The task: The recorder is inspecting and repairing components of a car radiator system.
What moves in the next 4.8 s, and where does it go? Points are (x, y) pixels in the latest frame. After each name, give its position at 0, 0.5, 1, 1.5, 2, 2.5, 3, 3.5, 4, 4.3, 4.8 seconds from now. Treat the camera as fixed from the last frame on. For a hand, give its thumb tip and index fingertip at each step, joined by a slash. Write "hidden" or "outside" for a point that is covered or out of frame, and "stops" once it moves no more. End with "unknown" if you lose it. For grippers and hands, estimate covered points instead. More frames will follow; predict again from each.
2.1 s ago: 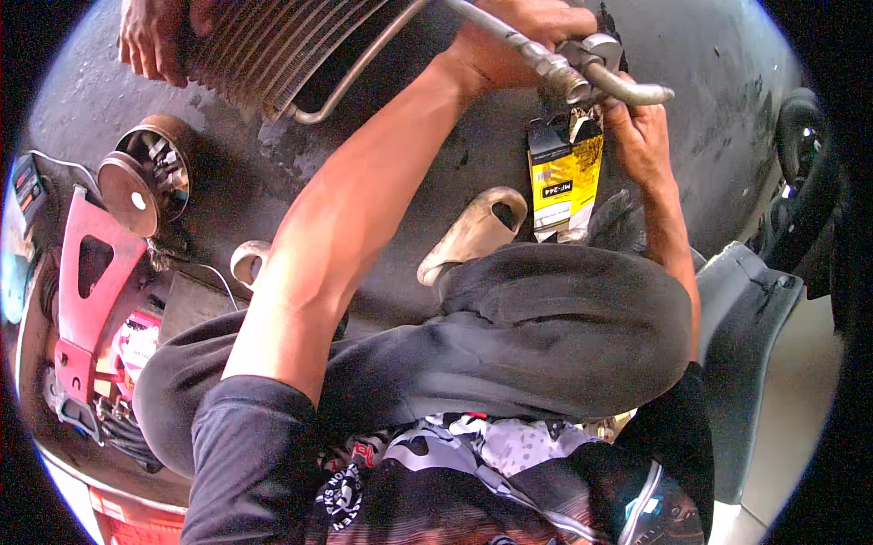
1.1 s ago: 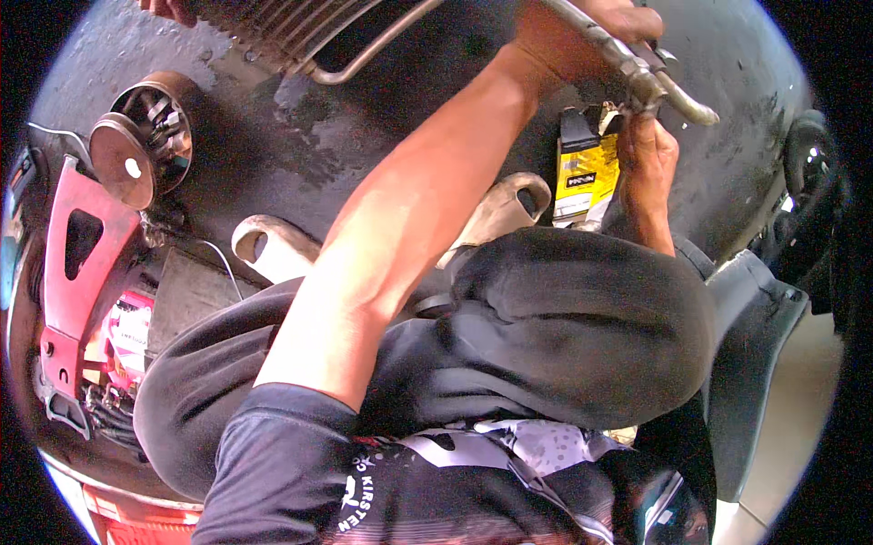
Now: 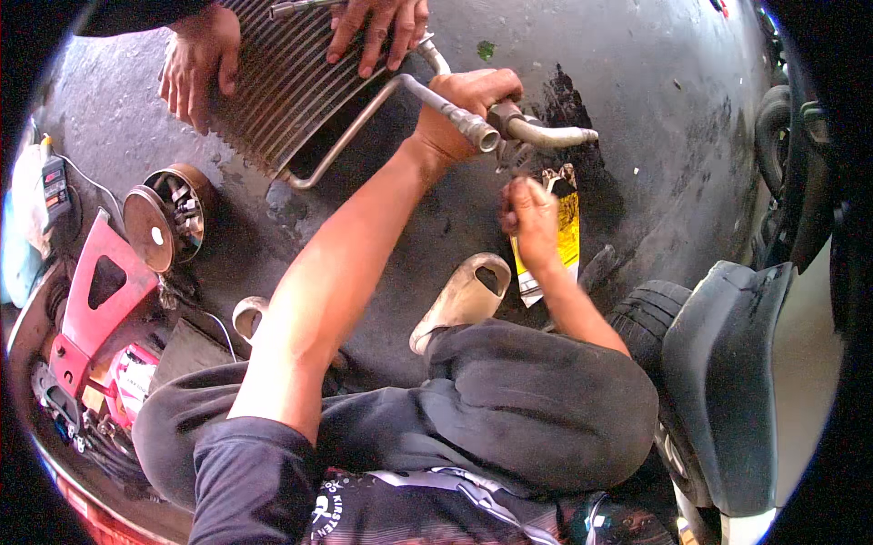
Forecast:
adjustable steel wrench: (518, 166) (567, 122) (553, 100) (557, 110) (561, 122) (550, 122) (562, 126) (538, 123) (562, 152) (436, 231) (394, 224)
left hand: (518, 110)/(508, 95) (509, 113)/(510, 93) (521, 121)/(506, 95) (529, 119)/(512, 99) (537, 127)/(511, 109) (540, 119)/(504, 101) (546, 120)/(510, 103) (512, 112)/(507, 71) (410, 197)/(411, 154) (375, 218)/(383, 192) (266, 465)/(257, 409)
right hand: (516, 180)/(508, 203) (564, 153)/(568, 161) (556, 121)/(578, 107) (579, 133)/(579, 99) (574, 141)/(581, 111) (547, 148)/(569, 136) (551, 157)/(567, 141) (533, 147)/(559, 142) (548, 172)/(553, 189) (446, 260)/(460, 254) (411, 243)/(426, 217)

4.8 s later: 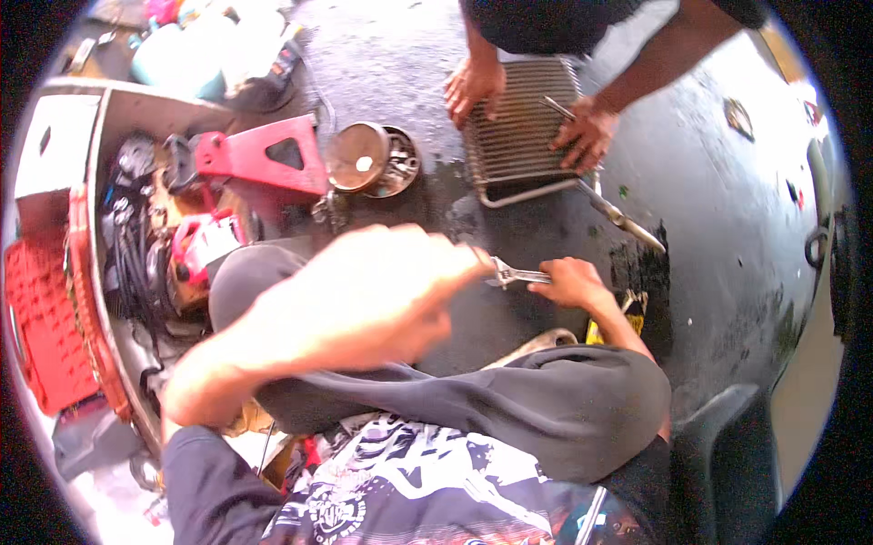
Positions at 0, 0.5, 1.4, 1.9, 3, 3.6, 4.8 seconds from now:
round rusty tin lid with white sticker: (356, 157) (356, 157) (352, 158) (351, 175) (371, 237) stops
small metal pipe fitting: hidden hidden hidden hidden (403, 183) (417, 148) (428, 173)
left hand: (428, 298)/(471, 252) (451, 379)/(474, 347) (448, 355)/(477, 295) (410, 353)/(445, 283) (407, 397)/(432, 331) (411, 364)/(444, 309) (399, 336)/(415, 274)
right hand: (531, 288)/(545, 280) (554, 289)/(563, 261) (379, 153)/(410, 154) (371, 177)/(376, 175) (395, 192)/(412, 183) (422, 131)/(420, 138) (439, 165)/(434, 157)

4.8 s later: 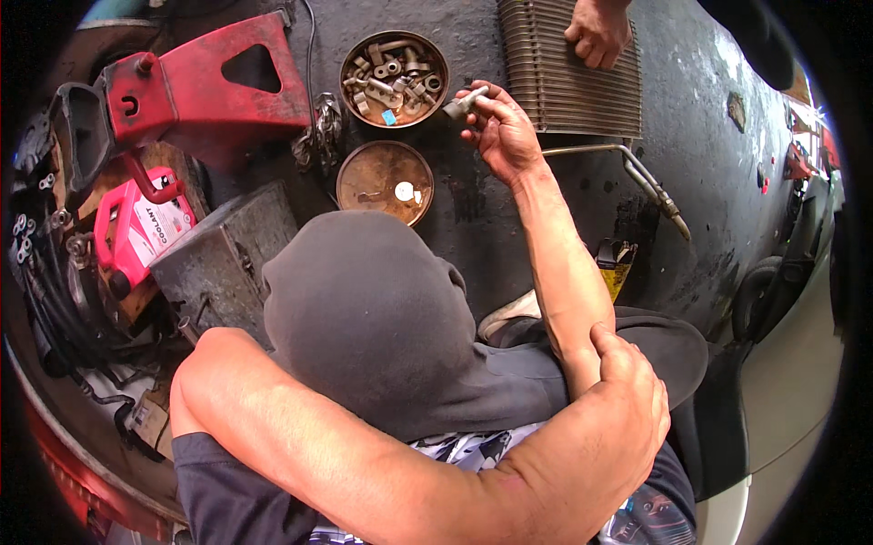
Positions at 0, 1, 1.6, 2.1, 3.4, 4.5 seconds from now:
small metal pipe fitting: (464, 104) (455, 109) (517, 92) (492, 96) hidden (430, 90)
left hand: (628, 413)/(640, 348) (624, 416)/(654, 372) (637, 415)/(654, 373) (631, 428)/(661, 379) (627, 441)/(658, 372) (632, 454)/(657, 379)
right hand: (481, 97)/(473, 85) (488, 98)/(475, 89) (542, 95)/(530, 71) (517, 95)/(507, 79) (371, 100)/(361, 76) (388, 136)/(376, 120)

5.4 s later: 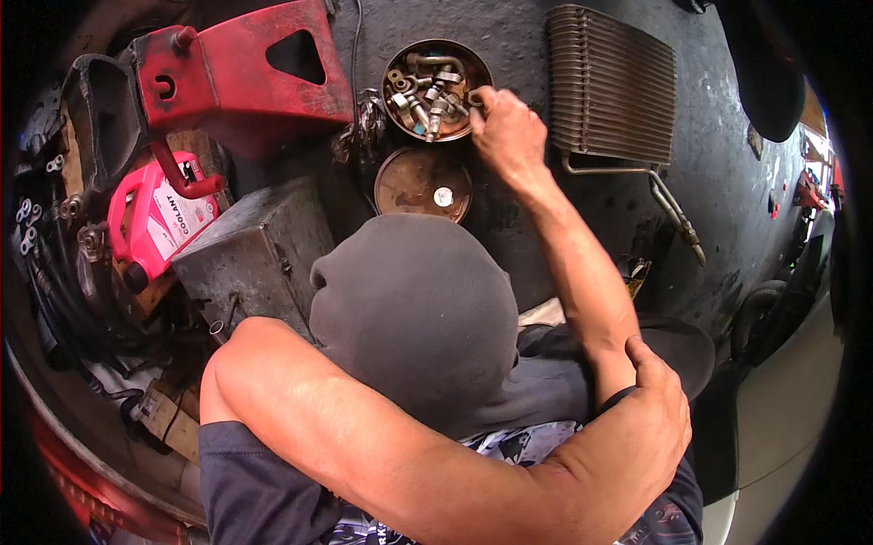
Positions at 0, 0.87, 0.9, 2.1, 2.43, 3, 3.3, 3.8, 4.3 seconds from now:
round rusty tin lid with white sticker: (423, 185) (423, 185) (423, 185) (423, 185) (423, 185) (423, 185) (423, 185) (390, 190) (443, 111)
small metal pipe fitting: (477, 99) (454, 84) (462, 85) (692, 238) (690, 233) (682, 268) (517, 131) hidden hidden
left hand: (645, 439)/(659, 389) (629, 438)/(671, 401) (625, 436)/(669, 401) (629, 431)/(661, 400) (650, 461)/(676, 404) (645, 455)/(674, 398) (649, 467)/(674, 409) (619, 437)/(665, 400) (626, 403)/(658, 345)
right hand: (468, 111)/(475, 102) (451, 95)/(461, 82) (455, 99)/(467, 85) (682, 240)/(696, 230) (686, 234)/(694, 237) (666, 270)/(681, 263) (515, 155)/(532, 140) (414, 198)/(444, 177) (469, 119)/(463, 107)

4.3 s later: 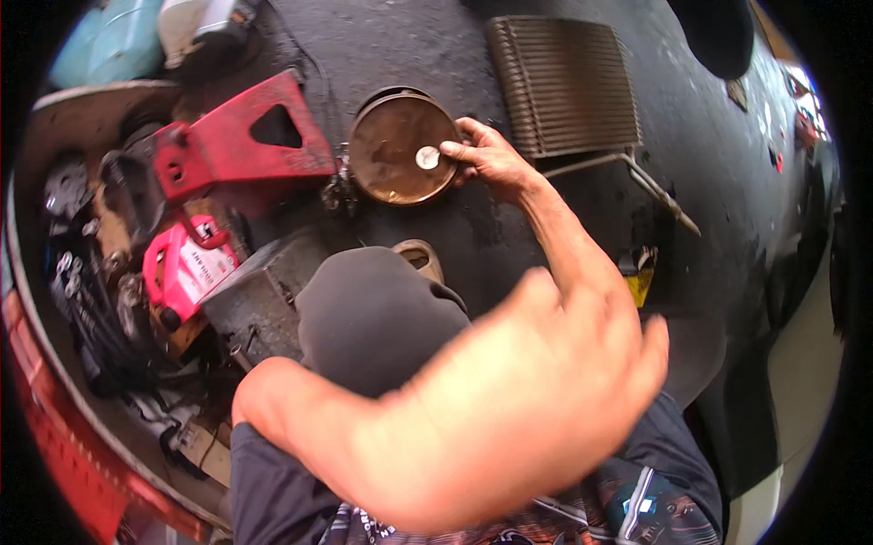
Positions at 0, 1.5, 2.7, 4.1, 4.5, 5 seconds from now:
round rusty tin lid with white sticker: (404, 149) (441, 63) hidden hidden hidden hidden
round metal tin of fittings: (398, 106) (447, 68) hidden hidden hidden hidden
left hand: (579, 378)/(608, 314) (371, 37)/(372, 65) unknown
right hand: (430, 150)/(427, 141) (522, 10)/(503, 6) unknown

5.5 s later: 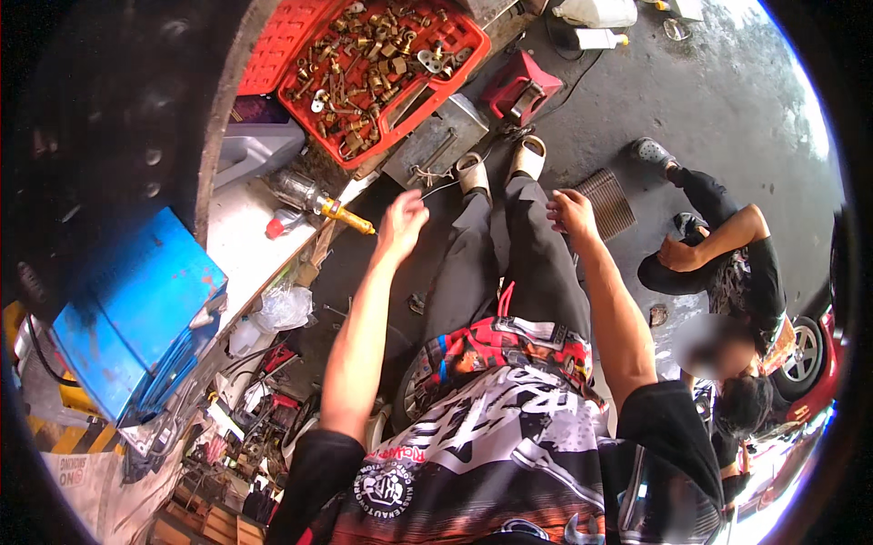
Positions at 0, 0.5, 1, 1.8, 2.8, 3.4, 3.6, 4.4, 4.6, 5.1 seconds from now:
left hand: (428, 209)/(422, 190) (441, 88)/(453, 51) (391, 105)/(395, 70) (367, 98)/(339, 67) (387, 109)/(356, 72) (398, 53)/(357, 28) (415, 55)/(380, 26) (437, 98)/(430, 63) (405, 86)/(416, 56) (351, 124)/(343, 106)
right hand: (557, 192)/(554, 194) (558, 245)/(557, 244) (539, 232)/(538, 230) (486, 221)/(484, 221) (478, 237)/(477, 237) (484, 238)/(483, 238) (484, 236)/(482, 235) (488, 235)/(486, 235) stops

